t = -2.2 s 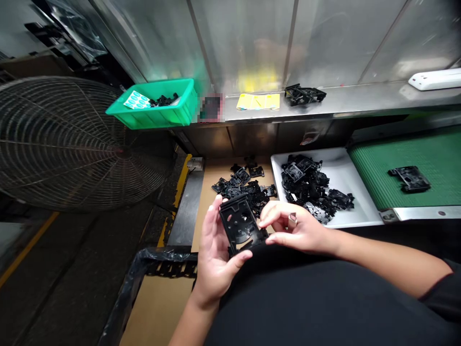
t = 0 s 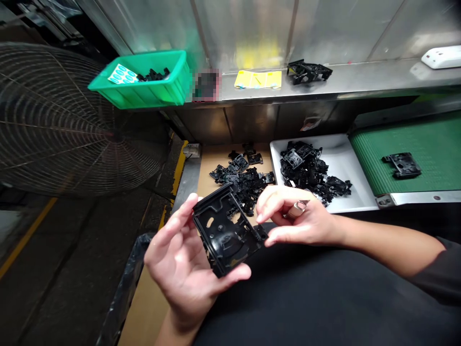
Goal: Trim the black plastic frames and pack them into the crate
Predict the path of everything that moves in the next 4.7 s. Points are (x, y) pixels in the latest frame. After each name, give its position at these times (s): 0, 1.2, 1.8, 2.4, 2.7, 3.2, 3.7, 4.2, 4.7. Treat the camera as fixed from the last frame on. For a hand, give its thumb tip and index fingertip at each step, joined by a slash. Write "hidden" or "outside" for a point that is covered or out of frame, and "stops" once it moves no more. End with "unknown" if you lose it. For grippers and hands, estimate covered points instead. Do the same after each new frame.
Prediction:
black plastic frame: (226, 231) (190, 253) (146, 261) (169, 278) (189, 268) (177, 270) (184, 269) stops
black plastic frame: hidden hidden hidden hidden hidden (247, 183) (235, 198) (247, 200) (246, 205)
small metal trimming knife: (299, 207) (269, 219) (226, 228) (213, 242) (224, 237) (239, 217) (258, 193) (284, 205) hidden
left hand: (254, 273)/(181, 220) (227, 284)/(141, 246) (191, 283)/(104, 261) (175, 273)/(165, 272) (190, 267)/(185, 267) (193, 257)/(190, 252) (220, 206)/(235, 198) (239, 205)/(230, 185) (246, 217)/(228, 188)
right hand: (268, 253)/(260, 228) (237, 265)/(225, 237) (192, 265)/(187, 248) (203, 256)/(202, 252) (214, 248)/(215, 245) (245, 187)/(245, 181) (243, 197)/(242, 194) (265, 216)/(259, 208) (280, 185)/(258, 193)

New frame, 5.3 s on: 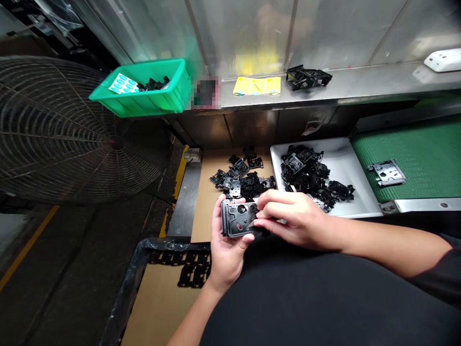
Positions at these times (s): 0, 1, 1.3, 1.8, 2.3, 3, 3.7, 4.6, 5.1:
black plastic frame: (242, 218) (245, 214) (241, 238) (235, 238) (248, 222) (232, 233) (225, 242) (207, 252) (192, 250)
small metal trimming knife: hidden (285, 206) (294, 212) (291, 228) (287, 207) (286, 230) (292, 223) (277, 225) (255, 227)
left hand: (248, 233)/(220, 198) (238, 243)/(221, 196) (259, 267)/(221, 206) (254, 266)/(209, 209) (233, 226)/(243, 210) (243, 260)/(207, 206) (246, 277)/(215, 254) (234, 283)/(168, 235) (214, 278)/(166, 225)
right hand: (260, 225)/(266, 227) (260, 236)/(264, 216) (268, 248)/(263, 224) (267, 260)/(255, 231) (259, 227)/(261, 219) (260, 254)/(253, 237) (262, 257)/(253, 239) (248, 267)/(241, 245) (227, 263)/(224, 245)

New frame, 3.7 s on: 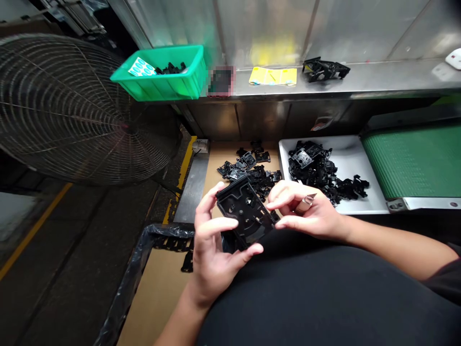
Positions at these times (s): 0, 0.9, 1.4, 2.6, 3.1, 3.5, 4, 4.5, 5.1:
black plastic frame: (245, 211) (229, 219) (214, 219) hidden (177, 263) stops
black plastic frame: hidden hidden hidden (237, 204) (232, 201) (243, 200) (271, 207) (256, 201) (253, 205)
small metal trimming knife: (308, 200) (293, 202) (270, 204) hidden hidden (262, 179) (279, 175) hidden hidden
left hand: (261, 249)/(234, 223) (249, 255)/(191, 203) (229, 248)/(184, 199) unknown
right hand: (277, 231)/(269, 213) (263, 239)/(258, 218) (243, 236)/(240, 219) (245, 212)/(243, 203) (232, 207)/(230, 192) (246, 194)/(243, 185) (265, 189)/(261, 185) (277, 199)/(264, 194) (268, 209)/(273, 208)

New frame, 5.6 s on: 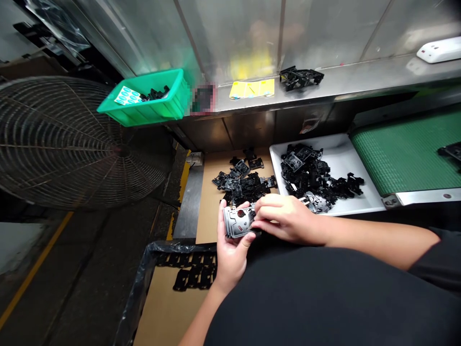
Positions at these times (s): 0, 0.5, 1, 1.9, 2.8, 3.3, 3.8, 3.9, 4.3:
black plastic frame: (241, 221) (243, 210) (243, 226) (243, 220) (236, 231) (228, 243) (218, 248) (217, 244) (217, 243)
small metal trimming knife: hidden (279, 201) (274, 202) (281, 204) (287, 221) (288, 229) (280, 227) (275, 224) (273, 223)
left hand: (251, 230)/(220, 204) (249, 233)/(224, 197) (257, 247)/(225, 204) (237, 229)/(245, 229) (244, 260)/(214, 228) (242, 275)/(218, 259) (237, 288)/(185, 226) (235, 283)/(189, 221) (238, 274)/(202, 250)
right hand: (256, 225)/(260, 224) (257, 226)/(260, 213) (255, 223)/(246, 196) (255, 227)/(259, 218) (262, 248)/(256, 234) (261, 262)/(252, 245) (253, 263)/(243, 244) (250, 260)/(242, 242) (249, 257)/(240, 240)

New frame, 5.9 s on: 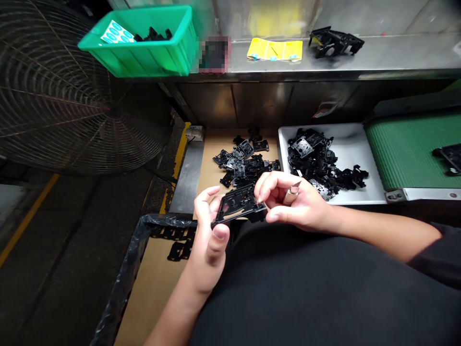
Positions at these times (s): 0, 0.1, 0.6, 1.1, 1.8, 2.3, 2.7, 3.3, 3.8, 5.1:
black plastic frame: (239, 206) (239, 205) (239, 204) (242, 205) (239, 207) (235, 210) (232, 211) (231, 211) (215, 221) (186, 218)
small metal trimming knife: (295, 188) (294, 187) (295, 197) (304, 199) (306, 198) (304, 199) (304, 199) (302, 198) (285, 203) (234, 199)
left hand: (210, 229)/(219, 192) (210, 225)/(221, 192) (229, 241)/(218, 180) (256, 249)/(215, 185) (259, 250)/(211, 200) (257, 251)/(202, 207) (257, 254)/(194, 206) (254, 258)/(186, 192) (243, 270)/(168, 206) (202, 250)/(149, 204)
right hand: (264, 224)/(267, 205) (263, 222)/(267, 205) (264, 237)/(264, 213) (274, 229)/(269, 210) (273, 227)/(267, 210) (272, 227)/(266, 210) (270, 227)/(263, 213) (269, 235)/(263, 213) (255, 242)/(248, 221) (216, 226)/(209, 213)

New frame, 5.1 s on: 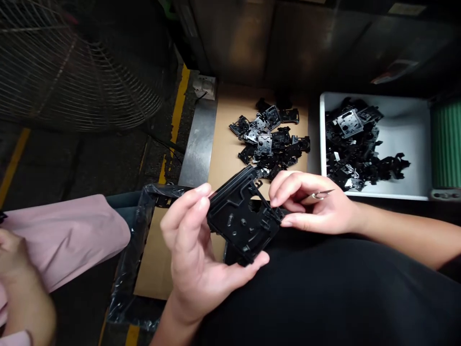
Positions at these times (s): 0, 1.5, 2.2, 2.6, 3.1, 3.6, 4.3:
black plastic frame: (243, 216) (208, 226) (172, 232) (175, 229) (165, 219) (162, 218) (165, 229)
small metal trimming knife: (321, 195) (291, 207) (239, 224) (233, 223) (249, 222) (252, 217) (283, 205)
left hand: (269, 262)/(201, 201) (232, 257)/(160, 209) (194, 240)/(182, 206) (196, 221)/(195, 219) (173, 217)/(166, 218) (182, 219)/(171, 220) (255, 183)/(254, 177)
right hand: (284, 228)/(277, 211) (252, 251)/(245, 228) (214, 251)/(206, 238) (223, 237)/(223, 229) (238, 233)/(242, 229) (242, 224)/(243, 221) (280, 210)/(269, 207)

